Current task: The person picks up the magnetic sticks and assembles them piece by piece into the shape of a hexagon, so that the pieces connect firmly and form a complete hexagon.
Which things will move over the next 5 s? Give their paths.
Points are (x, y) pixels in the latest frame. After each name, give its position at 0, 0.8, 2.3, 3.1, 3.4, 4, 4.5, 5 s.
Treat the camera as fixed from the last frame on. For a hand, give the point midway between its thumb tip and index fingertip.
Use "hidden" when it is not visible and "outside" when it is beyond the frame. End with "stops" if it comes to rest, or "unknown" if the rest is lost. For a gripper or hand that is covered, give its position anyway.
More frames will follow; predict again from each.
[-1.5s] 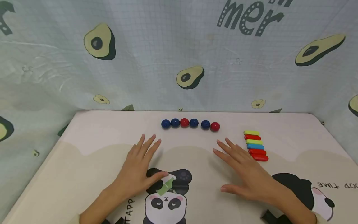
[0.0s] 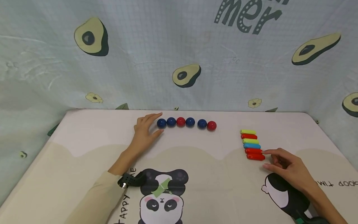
blue magnetic ball: (162, 124) (162, 126) (166, 144) (177, 154) (178, 156) (173, 160) (170, 164) (167, 164)
red magnetic stick: (256, 157) (257, 159) (216, 153) (194, 156) (193, 156) (185, 151) (178, 151) (178, 153)
left hand: (160, 122) (161, 127) (167, 143) (178, 154) (179, 155) (180, 155) (177, 151) (178, 152)
right hand: (261, 159) (258, 162) (218, 155) (195, 157) (194, 157) (186, 149) (200, 128) (208, 125)

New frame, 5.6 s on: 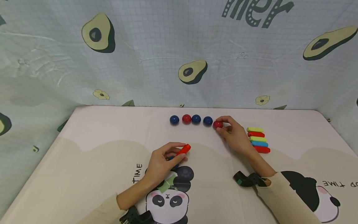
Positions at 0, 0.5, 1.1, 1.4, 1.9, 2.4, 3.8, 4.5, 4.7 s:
blue magnetic ball: (172, 160) (172, 160) (171, 160) (172, 160) (172, 162) (177, 171) (171, 179) stops
red magnetic stick: (183, 151) (182, 150) (182, 150) (182, 150) (182, 152) (183, 155) (176, 167) stops
red magnetic ball: (218, 125) (218, 121) (197, 135) (192, 140) (191, 141) (191, 143) (182, 148) stops
right hand: (215, 125) (215, 121) (194, 135) (189, 141) (188, 142) (187, 144) (256, 156) (259, 159) (260, 157)

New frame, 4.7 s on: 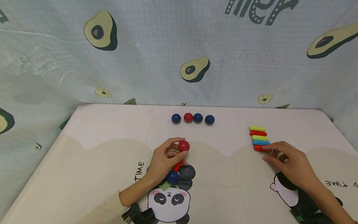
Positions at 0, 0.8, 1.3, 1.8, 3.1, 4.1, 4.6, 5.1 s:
blue magnetic ball: (172, 177) (172, 177) (173, 177) (173, 176) (174, 178) (181, 184) (173, 186) (173, 186)
red magnetic stick: (178, 165) (178, 165) (177, 165) (177, 165) (177, 164) (177, 168) (172, 170) (171, 169)
red magnetic ball: (183, 146) (183, 146) (182, 146) (181, 145) (180, 145) (173, 151) (169, 151) (168, 151)
red magnetic stick: (262, 149) (262, 154) (235, 144) (211, 140) (194, 141) (184, 140) (182, 142) (181, 142)
right hand: (262, 156) (260, 155) (233, 146) (208, 141) (190, 141) (181, 138) (200, 121) (207, 119)

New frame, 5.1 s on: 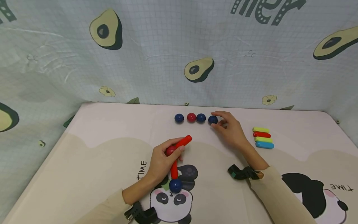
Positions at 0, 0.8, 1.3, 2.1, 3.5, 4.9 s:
blue magnetic ball: (176, 186) (175, 185) (175, 185) (175, 184) (193, 199) (193, 199)
red magnetic stick: (174, 169) (174, 169) (173, 168) (173, 168) (183, 184) (183, 184)
red magnetic ball: (171, 151) (170, 151) (170, 151) (171, 151) (174, 170) (174, 170)
red magnetic stick: (184, 142) (183, 141) (181, 141) (182, 141) (179, 157) (178, 157)
blue magnetic ball: (213, 121) (214, 119) (201, 124) (193, 132) (184, 140) (183, 140)
right hand: (210, 120) (210, 117) (199, 124) (191, 131) (206, 134) (266, 147)

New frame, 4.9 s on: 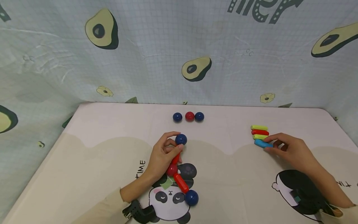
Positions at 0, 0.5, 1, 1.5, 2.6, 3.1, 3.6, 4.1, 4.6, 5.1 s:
red magnetic ball: (172, 170) (172, 170) (171, 170) (171, 170) (172, 170) (169, 174) (167, 176) stops
red magnetic stick: (176, 157) (176, 156) (176, 157) (176, 157) (177, 157) (173, 160) (169, 163) stops
blue magnetic ball: (181, 140) (181, 140) (181, 139) (181, 140) (181, 140) (175, 142) (168, 144) stops
light blue magnetic stick: (263, 144) (259, 142) (233, 136) (208, 136) (195, 137) (188, 137) (180, 137) stops
right hand: (264, 145) (258, 143) (232, 137) (207, 138) (195, 136) (189, 136) (182, 135) (183, 134) (197, 116) (197, 120)

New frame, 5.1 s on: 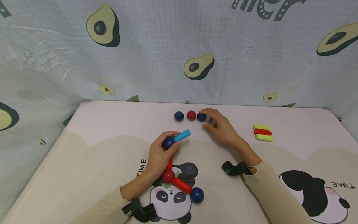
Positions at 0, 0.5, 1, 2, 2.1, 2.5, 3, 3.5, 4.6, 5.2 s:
blue magnetic ball: (201, 116) (202, 119) (205, 119) (195, 126) (194, 127) (193, 129) stops
right hand: (199, 119) (200, 120) (202, 118) (193, 127) (192, 128) (191, 130) (190, 131) (201, 130) (261, 139) (261, 143)

